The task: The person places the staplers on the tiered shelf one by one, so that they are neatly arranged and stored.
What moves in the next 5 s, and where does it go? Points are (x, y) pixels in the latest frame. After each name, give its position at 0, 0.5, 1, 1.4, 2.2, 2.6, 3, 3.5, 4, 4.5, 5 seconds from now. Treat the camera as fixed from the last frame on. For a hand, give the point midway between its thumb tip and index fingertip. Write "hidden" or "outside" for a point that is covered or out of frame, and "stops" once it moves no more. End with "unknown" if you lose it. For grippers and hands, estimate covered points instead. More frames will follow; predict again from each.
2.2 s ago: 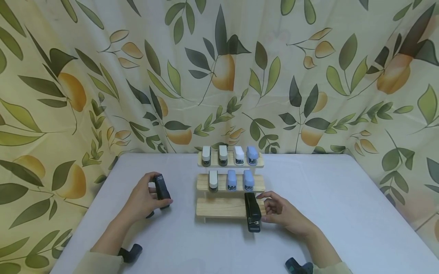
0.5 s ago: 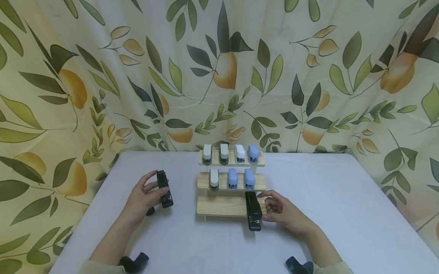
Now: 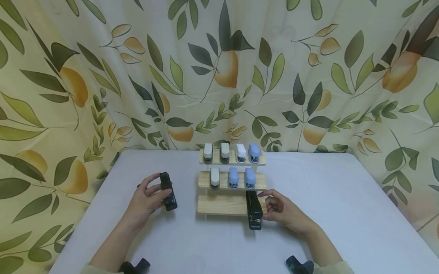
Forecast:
black stapler: (168, 191) (174, 196) (179, 200) (183, 202) (196, 211) (203, 213) (208, 214) (214, 214) (220, 214) (225, 212) (229, 210)
left hand: (173, 181) (179, 185) (186, 190) (191, 192) (205, 199) (212, 201) (218, 201) (223, 202) (229, 201) (234, 200) (237, 197)

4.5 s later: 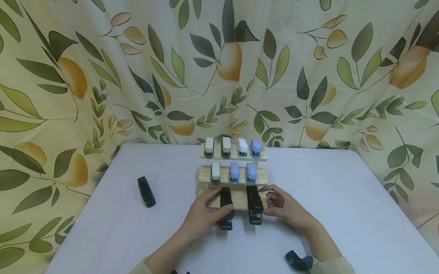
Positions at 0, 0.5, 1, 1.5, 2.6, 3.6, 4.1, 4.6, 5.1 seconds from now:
black stapler: (226, 208) (230, 206) (234, 204) (237, 204) stops
left hand: (235, 195) (238, 193) (242, 191) (245, 190) (245, 190) (226, 197) (217, 197) (209, 196) (196, 191)

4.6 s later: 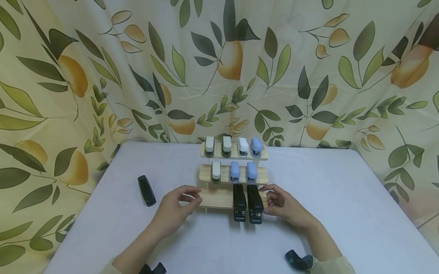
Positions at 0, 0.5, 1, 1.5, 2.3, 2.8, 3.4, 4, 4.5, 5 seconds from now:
left hand: (209, 196) (196, 190) (181, 183) (168, 178) (157, 181) (155, 183) (154, 187) (155, 187) (153, 184) (153, 184)

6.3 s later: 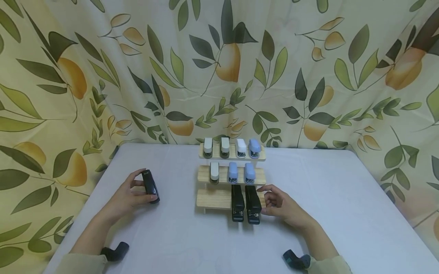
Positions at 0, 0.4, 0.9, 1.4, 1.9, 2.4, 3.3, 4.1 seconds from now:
black stapler: (150, 186) (157, 187) (170, 192) (182, 196) (191, 200) (198, 203) (208, 206) (211, 205)
left hand: (158, 182) (164, 183) (177, 188) (191, 194) (199, 197) (205, 200) (214, 202) (218, 203)

